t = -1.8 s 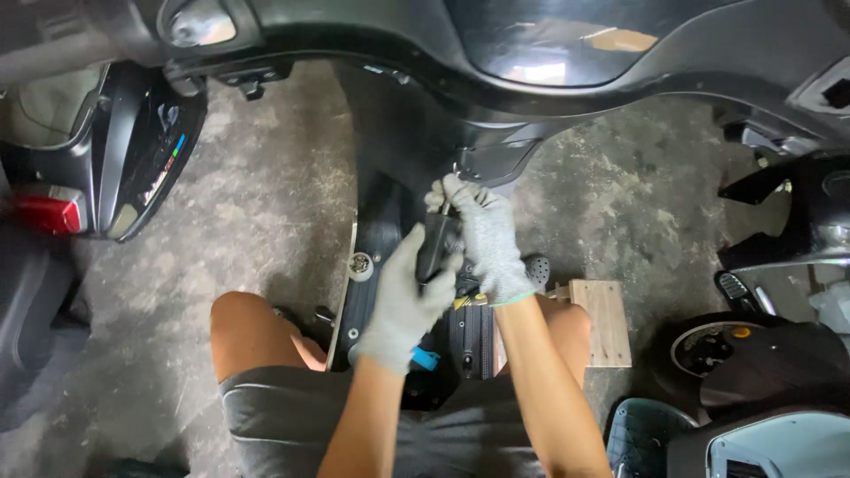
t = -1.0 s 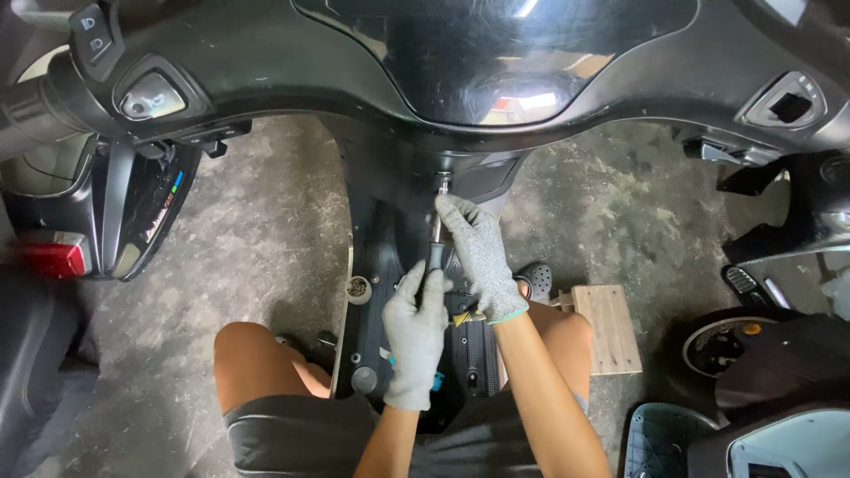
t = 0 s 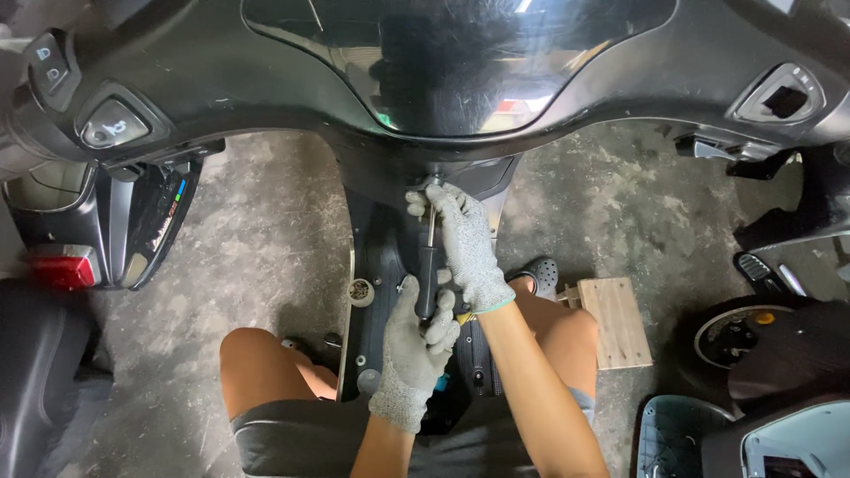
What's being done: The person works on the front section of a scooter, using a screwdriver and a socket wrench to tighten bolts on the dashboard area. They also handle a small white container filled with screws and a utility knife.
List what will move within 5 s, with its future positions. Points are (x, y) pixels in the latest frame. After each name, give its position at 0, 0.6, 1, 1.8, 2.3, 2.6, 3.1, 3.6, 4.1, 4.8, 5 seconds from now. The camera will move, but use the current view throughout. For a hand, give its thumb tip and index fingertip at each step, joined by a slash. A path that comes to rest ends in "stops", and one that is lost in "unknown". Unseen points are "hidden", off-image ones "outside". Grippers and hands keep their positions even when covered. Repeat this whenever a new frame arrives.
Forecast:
left hand: (412, 280)/(448, 279) (422, 278)/(438, 274) (445, 277)/(433, 256) (429, 260)/(444, 250) (426, 256)/(441, 249) (417, 260)/(442, 255) (420, 252)/(445, 260) (420, 255)/(447, 258) (434, 256)/(447, 254) (410, 254)/(437, 260) (428, 257)/(435, 262)

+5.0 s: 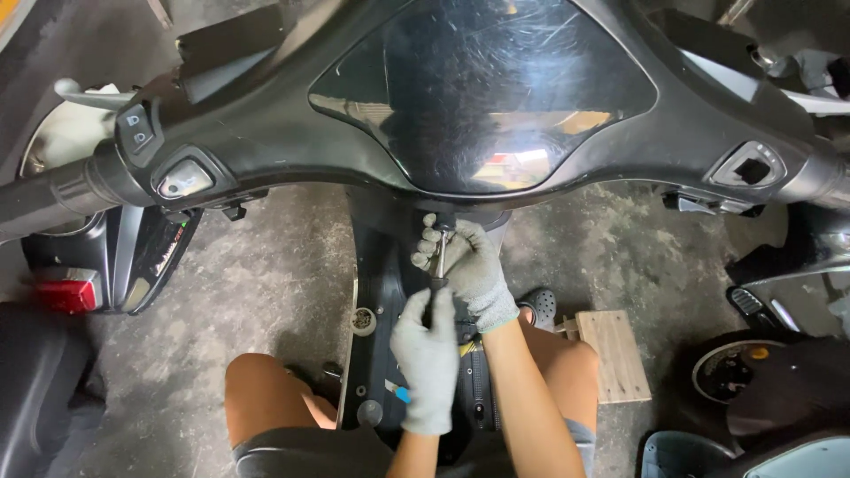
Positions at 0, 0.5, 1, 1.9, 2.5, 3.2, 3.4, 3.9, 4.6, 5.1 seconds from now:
left hand: (442, 291)/(448, 295) (450, 287)/(449, 281) (433, 282)/(433, 278) (447, 282)/(444, 274) (440, 281)/(451, 273) (453, 277)/(463, 266) (454, 276)/(458, 259) (460, 281)/(447, 248) (451, 274)/(458, 255) (453, 274)/(456, 254)
right hand: (459, 222)/(432, 221) (461, 218)/(434, 215) (463, 218)/(436, 215) (570, 166)/(598, 158) (565, 163)/(579, 160) (566, 161)/(581, 159) (569, 161)/(581, 154) (565, 165)/(575, 157) stops

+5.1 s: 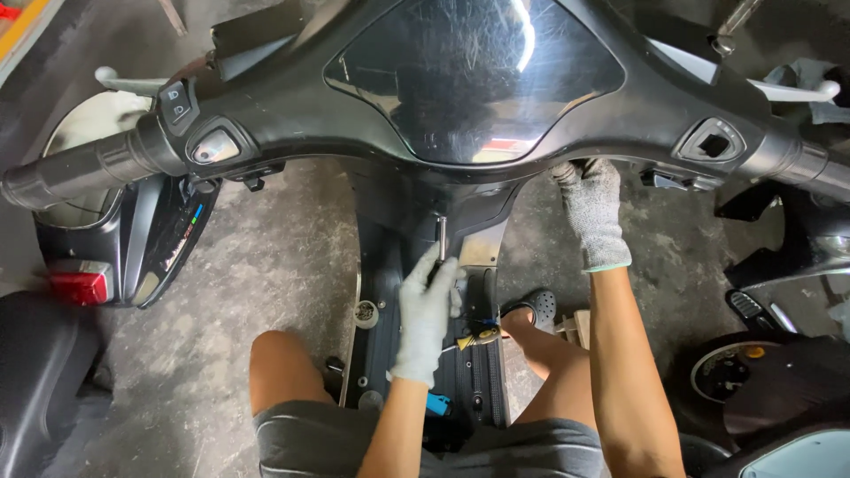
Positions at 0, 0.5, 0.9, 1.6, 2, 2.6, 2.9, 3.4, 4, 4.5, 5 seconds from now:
black-handled socket driver: (441, 268) (442, 271) (442, 271) (441, 269) (445, 268) (443, 271) (443, 268) (440, 263) (447, 253) stops
left hand: (444, 260)/(449, 243) (448, 266)/(446, 237) (445, 264)/(449, 240) (433, 264)/(450, 257) (451, 262)/(459, 243) (440, 258)/(458, 255) (451, 260)/(456, 242) (445, 256)/(457, 243) (450, 247)/(462, 237) stops
right hand: (547, 159)/(561, 151) (547, 159)/(560, 154) (547, 159)/(560, 157) (465, 206)/(427, 207) (465, 203)/(430, 206) (463, 202)/(431, 207) (461, 202)/(428, 208) (689, 200)/(645, 143) (837, 203)/(816, 135) (573, 160)/(609, 124) (549, 140)/(575, 129)

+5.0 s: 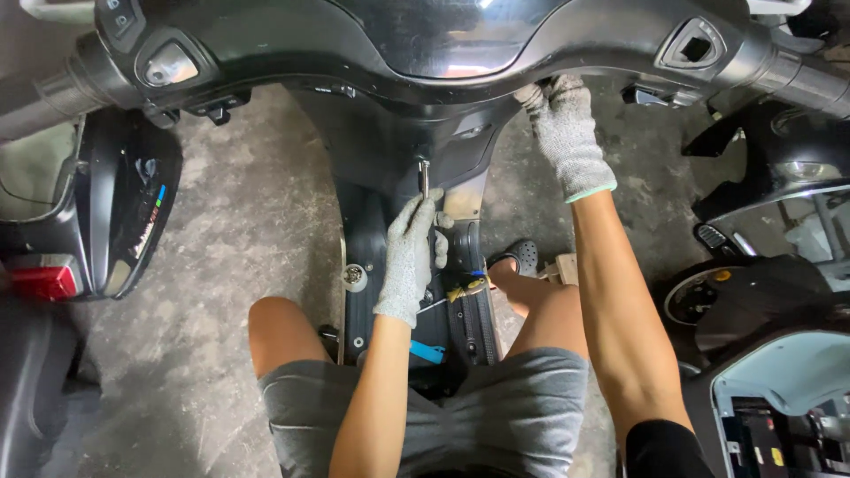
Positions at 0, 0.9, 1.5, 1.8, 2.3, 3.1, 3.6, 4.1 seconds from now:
black-handled socket driver: (426, 212) (214, 197) outside outside outside outside (7, 194) (268, 167)
left hand: (429, 201)/(442, 195) (8, 206)/outside outside outside outside (4, 113)/(0, 91) outside/(24, 122) (285, 150)/(302, 161)
right hand: (517, 89)/(542, 75) (513, 107)/(546, 78) (542, 81)/(549, 52) (540, 76)/(547, 51) (548, 76)/(557, 57) (541, 79)/(547, 69) (544, 83)/(549, 68) (532, 158)/(562, 118)

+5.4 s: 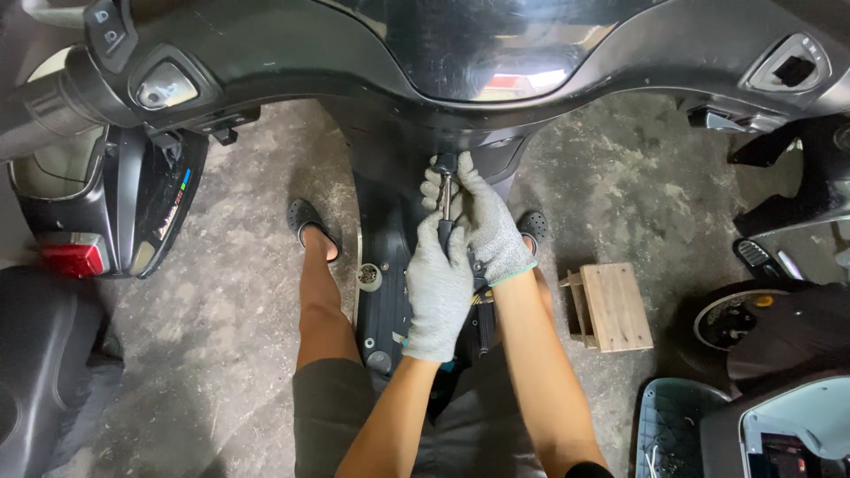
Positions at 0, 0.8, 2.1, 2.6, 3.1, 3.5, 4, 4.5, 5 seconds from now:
black-handled socket driver: (445, 227) (453, 234) (456, 243) (466, 247) (464, 243) (464, 237) (463, 236) (462, 240) (458, 242)
left hand: (460, 234)/(439, 214) (478, 237)/(475, 249) (452, 241)/(479, 249) (452, 242)/(480, 218) (457, 236)/(479, 212) (483, 228)/(491, 222) (480, 232)/(485, 233) stops
right hand: (471, 157)/(437, 166) (503, 152)/(490, 165) (590, 117)/(599, 118) (579, 119)/(592, 106) (574, 118)/(593, 101) (573, 116)/(591, 97) (503, 168)/(506, 175) (454, 181)/(452, 188) (487, 192)/(443, 187)

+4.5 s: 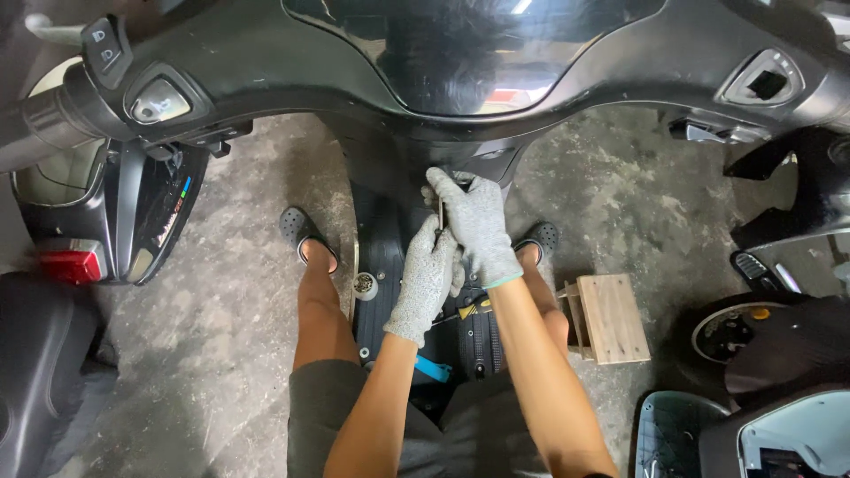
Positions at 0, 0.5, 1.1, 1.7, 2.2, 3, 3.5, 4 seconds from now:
black-handled socket driver: (441, 234) (437, 235) (432, 241) (431, 237) (431, 238) (431, 248) (458, 260) (454, 313)
left hand: (453, 230)/(459, 230) (454, 226)/(460, 230) (449, 233)/(454, 232) (450, 228)/(455, 234) (447, 228)/(437, 228) (448, 244)/(457, 229) (471, 260)/(478, 256) (448, 299)/(462, 305)
right hand: (432, 174)/(432, 182) (463, 185)/(422, 181) (456, 178)/(417, 178) (464, 181)/(416, 172) (448, 180)/(412, 176) (490, 246)/(465, 251) (508, 338)/(507, 329) (480, 344)/(471, 357)

